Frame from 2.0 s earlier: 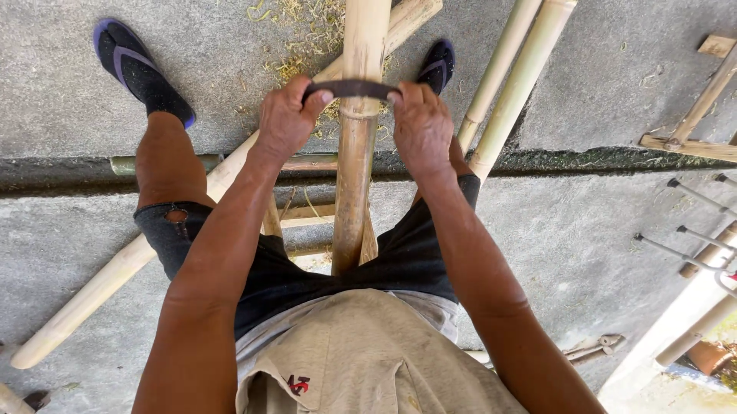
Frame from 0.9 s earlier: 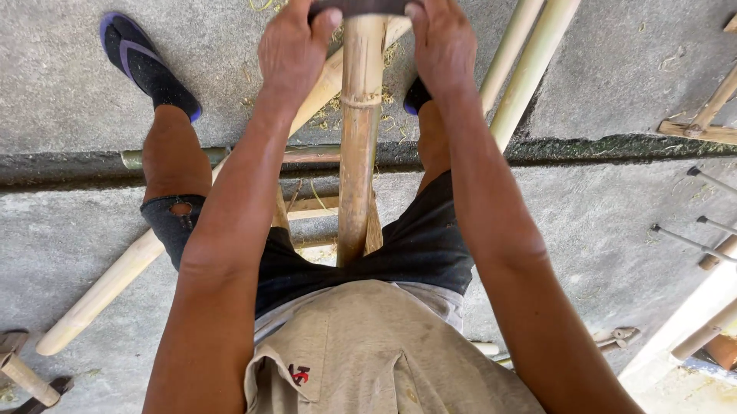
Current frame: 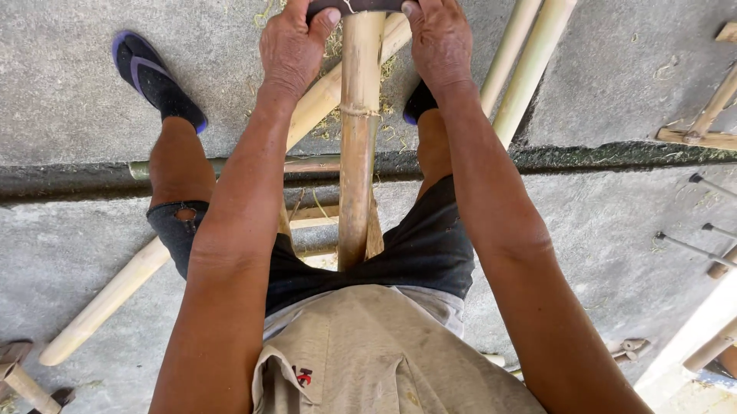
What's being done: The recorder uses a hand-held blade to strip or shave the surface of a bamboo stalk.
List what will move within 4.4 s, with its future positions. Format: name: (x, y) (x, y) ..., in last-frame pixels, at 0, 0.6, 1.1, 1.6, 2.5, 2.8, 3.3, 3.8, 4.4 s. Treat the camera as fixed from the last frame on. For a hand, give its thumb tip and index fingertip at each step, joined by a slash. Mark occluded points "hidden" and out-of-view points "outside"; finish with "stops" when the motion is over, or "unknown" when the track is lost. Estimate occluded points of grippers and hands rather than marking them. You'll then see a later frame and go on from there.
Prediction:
curved metal knife: (355, 5) (363, 48) (367, 12) (359, 86) (355, 89) (359, 42) (352, 102) (362, 86) (358, 87)
left hand: (336, 12)/(321, 3) (342, 57)/(326, 65) (345, 20)/(334, 14) (338, 89)/(323, 97) (338, 90)/(319, 94) (335, 52)/(323, 59) (335, 109)/(324, 119) (339, 89)/(329, 97) (335, 98)/(325, 106)
right hand: (408, 4)/outside (416, 52)/(415, 50) (420, 13)/(417, 3) (405, 93)/(407, 83) (401, 98)/(404, 85) (406, 46)/(409, 34) (395, 118)/(400, 102) (460, 162)/(486, 150) (470, 150)/(481, 142)

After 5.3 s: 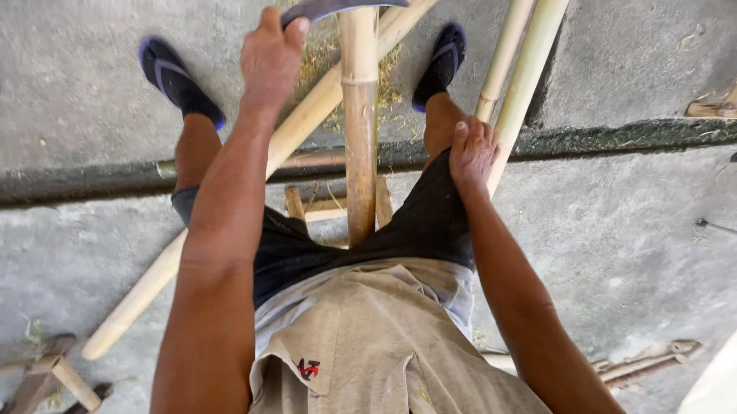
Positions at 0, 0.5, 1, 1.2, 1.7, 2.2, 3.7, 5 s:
curved metal knife: (326, 5) (250, 107) (238, 86) (244, 93) (246, 115) (255, 133) (276, 106) outside
thick shaved bamboo pole: (360, 109) (354, 77) (372, 85) (369, 78) (366, 65) (354, 39) (355, 61) (372, 47)
left hand: (309, 31)/(298, 35) (246, 129)/(255, 137) (236, 106)/(248, 118) (243, 114)/(254, 128) (247, 137)/(255, 152) (258, 156)/(267, 170) (276, 125)/(284, 141) outside
right hand: (461, 123)/(469, 117) outside outside outside (350, 135)/(388, 113) (340, 165)/(372, 145) (338, 174)/(353, 152) outside

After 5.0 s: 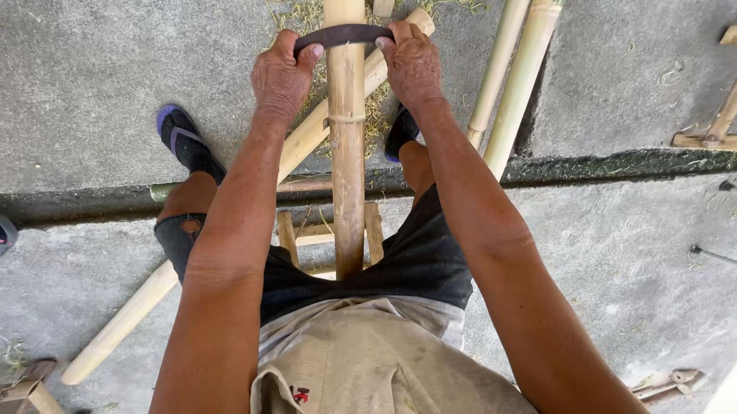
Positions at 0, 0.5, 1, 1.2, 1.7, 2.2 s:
curved metal knife: (339, 34) (343, 78) (345, 104) (348, 47) (341, 81) (344, 97)
left hand: (319, 47)/(300, 51) (322, 91)/(307, 94) (326, 115)/(312, 117) (328, 61)/(315, 72) (325, 91)/(312, 99) (327, 109)/(313, 116)
right hand: (379, 38)/(392, 29) (381, 85)/(392, 82) (384, 108)/(394, 100) (392, 54)/(398, 50) (384, 85)/(393, 80) (385, 102)/(393, 98)

